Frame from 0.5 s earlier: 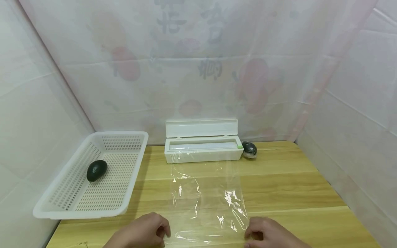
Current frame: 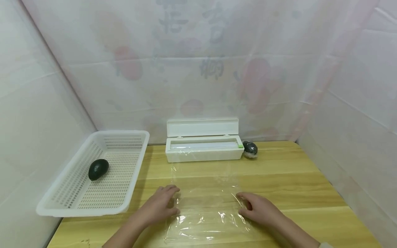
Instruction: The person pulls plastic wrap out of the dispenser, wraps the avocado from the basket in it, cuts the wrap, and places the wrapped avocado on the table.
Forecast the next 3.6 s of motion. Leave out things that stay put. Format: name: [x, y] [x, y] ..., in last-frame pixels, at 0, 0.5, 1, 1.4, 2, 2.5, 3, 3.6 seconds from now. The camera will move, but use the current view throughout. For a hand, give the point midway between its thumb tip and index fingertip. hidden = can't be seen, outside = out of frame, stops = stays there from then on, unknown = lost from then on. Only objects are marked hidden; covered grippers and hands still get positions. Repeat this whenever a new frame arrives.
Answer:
dark green avocado: [99, 169] [99, 169] [99, 169] [99, 169] [100, 167] [101, 168] [102, 179] [117, 161]
left hand: [185, 202] [186, 199] [186, 198] [158, 180] [109, 166] [108, 169] [107, 175] [126, 162]
right hand: [244, 205] [245, 207] [254, 230] [253, 229] [253, 230] [252, 230] stops

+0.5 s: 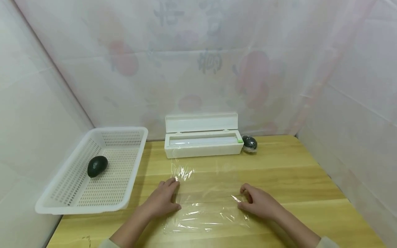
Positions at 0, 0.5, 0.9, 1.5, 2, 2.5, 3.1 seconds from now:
dark green avocado: [97, 166] [97, 166] [97, 166] [99, 165] [99, 166] [101, 176] [116, 159]
left hand: [185, 195] [186, 194] [157, 177] [107, 164] [107, 167] [106, 172] [125, 159]
right hand: [245, 202] [254, 224] [253, 224] [253, 224] [252, 225] stops

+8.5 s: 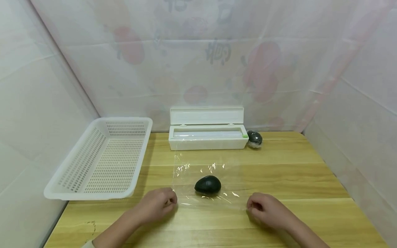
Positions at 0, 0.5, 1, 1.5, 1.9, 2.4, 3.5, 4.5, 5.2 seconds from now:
clear plastic wrap sheet: [208, 178] [209, 173] [208, 171] [208, 171] [208, 171] [209, 170] [209, 167] stops
left hand: [180, 207] [182, 198] [181, 192] [182, 188] [199, 184] [216, 186] [214, 179] [215, 185] [215, 183]
right hand: [255, 212] [256, 196] [248, 196] [248, 195] [246, 191] [247, 189] [217, 190] [215, 184] [223, 175]

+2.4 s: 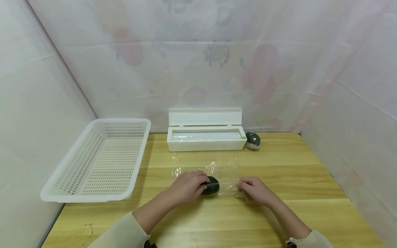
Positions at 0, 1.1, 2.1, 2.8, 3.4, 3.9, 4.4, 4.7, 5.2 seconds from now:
dark green avocado: [208, 186] [206, 185] [207, 183] [207, 181] [208, 180] [207, 179] [206, 175] [208, 174] [207, 172]
clear plastic wrap sheet: [207, 171] [207, 168] [207, 166] [206, 165] [206, 165] [206, 164] [206, 162] [206, 161] [206, 159]
left hand: [214, 187] [212, 180] [214, 186] [213, 184] [214, 181] [211, 178] [210, 173] [215, 176] [211, 173]
right hand: [245, 190] [216, 191] [213, 185] [221, 176] [230, 168] [217, 181] [216, 177] [216, 173] [219, 175]

